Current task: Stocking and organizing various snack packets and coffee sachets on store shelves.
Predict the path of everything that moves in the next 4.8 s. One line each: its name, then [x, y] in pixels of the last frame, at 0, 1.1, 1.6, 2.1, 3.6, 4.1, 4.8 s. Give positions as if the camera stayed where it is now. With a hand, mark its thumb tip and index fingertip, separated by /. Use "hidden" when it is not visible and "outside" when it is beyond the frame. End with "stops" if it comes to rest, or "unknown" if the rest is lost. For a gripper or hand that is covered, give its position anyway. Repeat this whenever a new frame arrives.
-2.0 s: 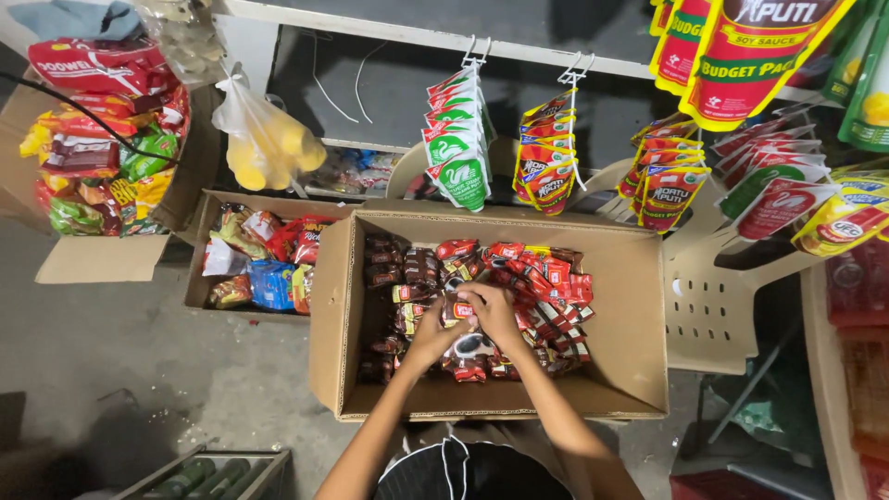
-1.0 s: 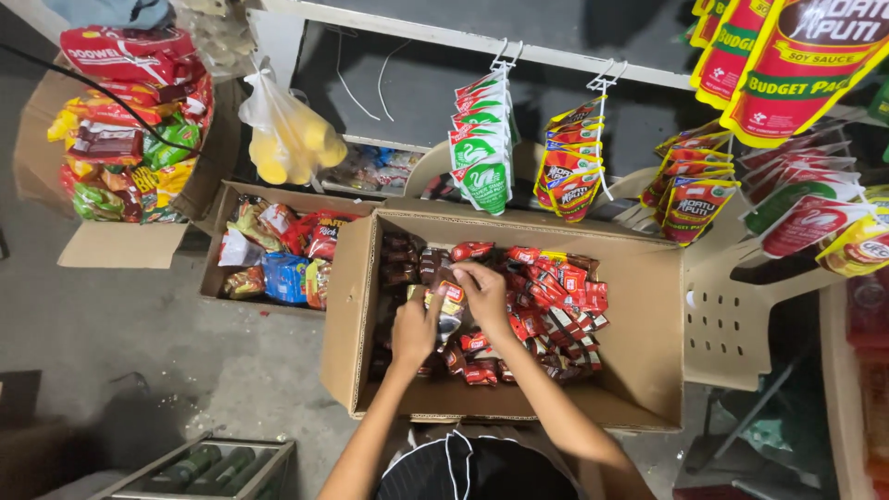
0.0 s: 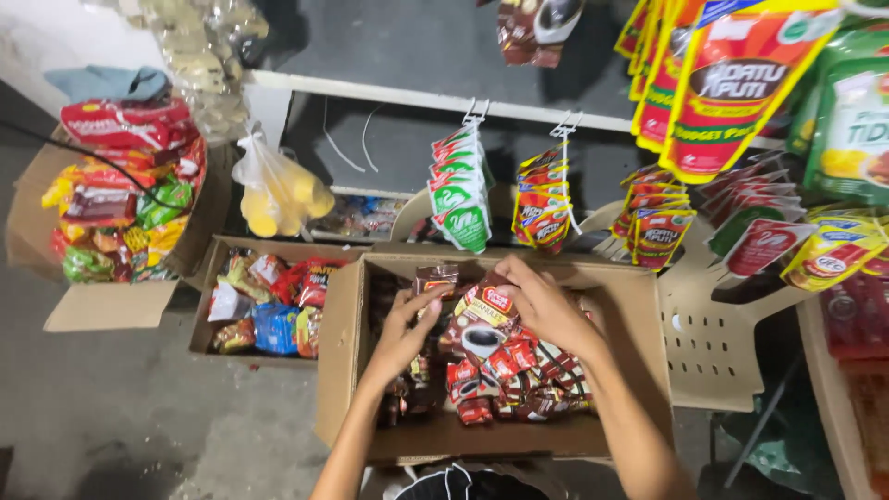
brown Great Taste coffee sachet: [485, 319] hidden hidden outside hidden outside outside
brown Great Taste coffee sachet: [432, 294] outside outside outside hidden hidden hidden
left hand: [431, 305]/[441, 290] [567, 3]/outside outside outside [572, 62]/outside outside outside
right hand: [505, 286]/[503, 269] outside/[624, 16] outside [704, 42]/[652, 28] [595, 2]/[581, 14] outside outside

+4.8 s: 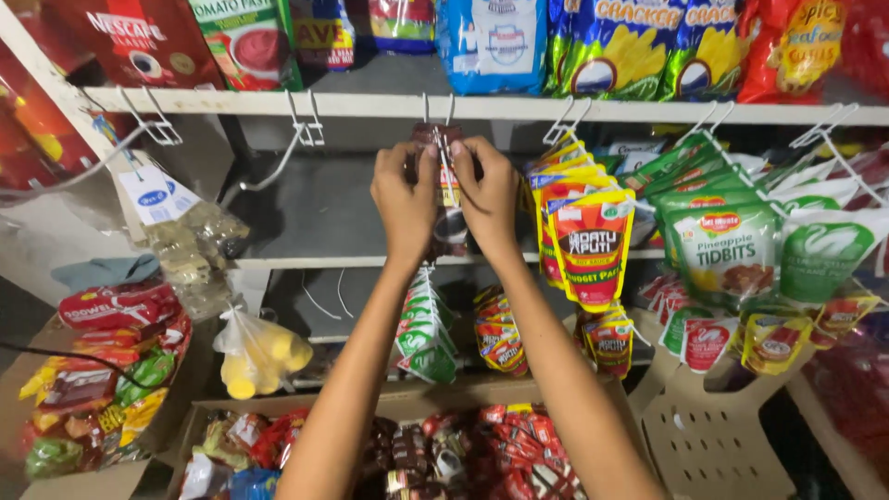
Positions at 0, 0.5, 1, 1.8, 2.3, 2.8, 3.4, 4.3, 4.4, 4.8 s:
brown Great Taste coffee sachet: [444, 194] [495, 252] [495, 252] [495, 252] [495, 252] [495, 252] [495, 252] hidden hidden hidden
brown Great Taste coffee sachet: hidden hidden hidden outside outside outside [467, 399] [497, 313] [495, 308] [485, 293]
brown Great Taste coffee sachet: hidden hidden hidden hidden [441, 484] [436, 481] [551, 380] [527, 266] [521, 255] [495, 238]
left hand: [431, 149]/[422, 149] [450, 208]/[417, 197] [485, 463]/[483, 456] outside outside outside [460, 438]/[462, 421] [507, 298]/[520, 291] [502, 289]/[518, 280] [486, 259]/[495, 255]
right hand: [456, 142]/[458, 148] [462, 242]/[482, 207] outside outside [428, 482]/[431, 466] [441, 441]/[445, 438] [573, 308]/[575, 291] [545, 210]/[537, 210] [537, 205]/[531, 206] [512, 202]/[512, 203]

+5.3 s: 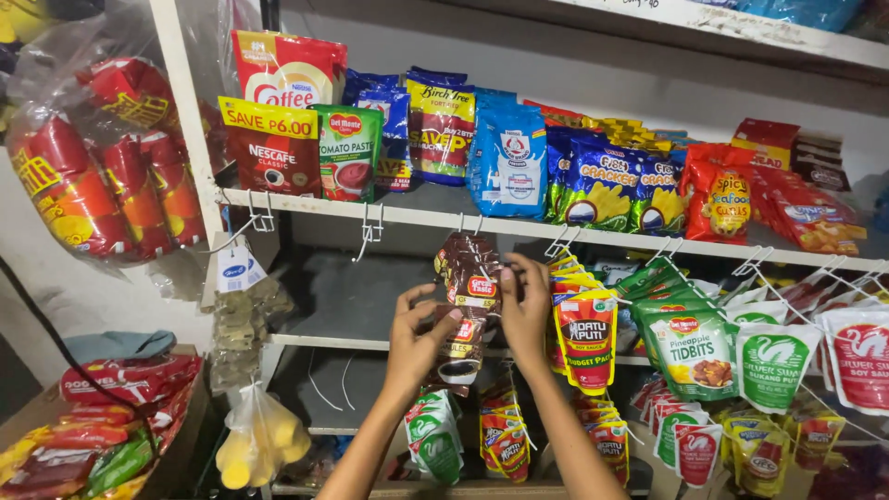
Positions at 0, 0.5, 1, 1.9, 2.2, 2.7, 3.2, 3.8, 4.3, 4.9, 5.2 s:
brown Great Taste coffee sachet: [460, 347] [512, 377] [500, 322] [500, 309] [498, 310] [487, 325] stops
left hand: [457, 317]/[455, 311] [501, 333]/[507, 334] [482, 275]/[485, 279] [493, 295]/[475, 266] [493, 294]/[474, 263] [468, 319]/[441, 283] [386, 492]/[383, 479] outside outside outside outside
right hand: [506, 272]/[507, 262] [524, 326]/[511, 339] [511, 273]/[504, 284] [506, 270]/[509, 277] [508, 270]/[506, 277] [508, 337]/[525, 307] [453, 499]/[455, 477] outside outside outside outside

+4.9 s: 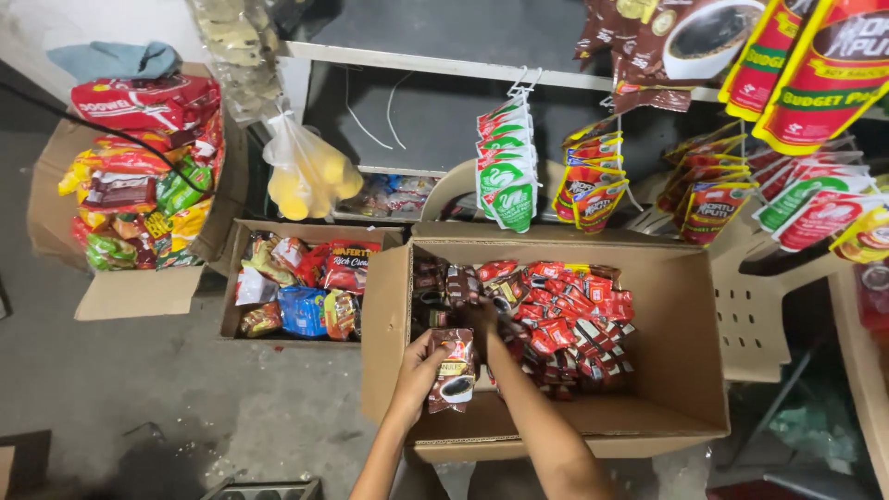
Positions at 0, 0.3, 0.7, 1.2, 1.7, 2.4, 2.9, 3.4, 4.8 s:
brown Great Taste coffee sachet: [451, 369] [458, 370] [462, 359] [412, 363] [255, 276] [272, 77] [280, 14] outside outside
brown Great Taste coffee sachet: hidden [483, 296] [492, 317] [448, 307] [375, 122] outside outside outside hidden
left hand: [450, 347]/[457, 339] [462, 346]/[464, 343] [481, 332]/[481, 318] [430, 308]/[435, 287] [333, 153]/[353, 132] outside outside outside outside
right hand: [467, 298]/[469, 293] [491, 283]/[492, 290] [500, 288]/[512, 306] [443, 278]/[439, 262] [400, 44]/[392, 21] outside outside outside outside

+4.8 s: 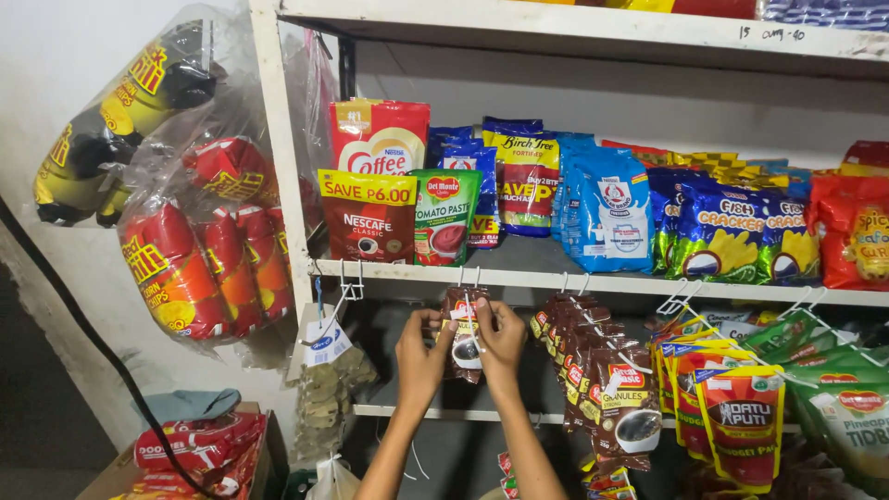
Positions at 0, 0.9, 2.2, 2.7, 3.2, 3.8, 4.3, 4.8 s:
brown Great Taste coffee sachet: hidden hidden hidden hidden outside outside outside [451, 407]
brown Great Taste coffee sachet: hidden hidden outside outside outside outside outside [408, 365]
left hand: [454, 322]/[438, 316] outside outside outside outside outside outside [434, 374]/[424, 362]
right hand: [481, 300]/[474, 312] outside/[509, 495] outside outside outside outside outside [470, 325]/[466, 330]

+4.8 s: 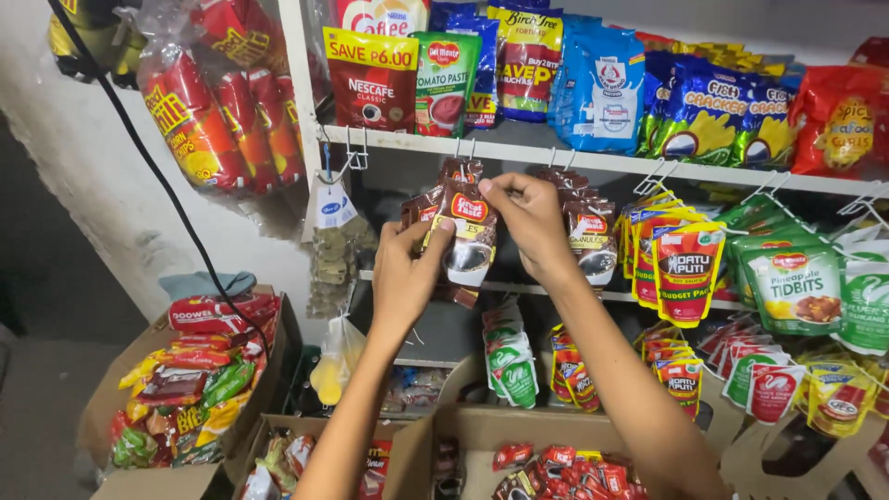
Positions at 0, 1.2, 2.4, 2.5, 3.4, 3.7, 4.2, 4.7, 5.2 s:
brown Great Taste coffee sachet: [467, 239] [473, 205] [473, 173] [473, 173] [473, 173] [473, 173] hidden hidden hidden
brown Great Taste coffee sachet: [422, 222] [416, 246] [469, 321] [467, 326] [476, 264] [473, 273] [471, 236] [474, 220] [460, 225]
left hand: [447, 228]/[437, 223] [420, 252]/[424, 239] [462, 281]/[448, 267] [462, 282]/[467, 284] [460, 203]/[461, 213] [458, 214]/[462, 222] [459, 190]/[455, 195] [468, 205]/[447, 190] [452, 308]/[431, 289]
right hand: [483, 187]/[478, 193] [502, 179]/[504, 174] [492, 276]/[489, 286] [490, 275]/[487, 283] [501, 203]/[493, 218] [496, 213]/[491, 229] [487, 192]/[484, 206] [477, 226]/[496, 205] [481, 347]/[495, 323]

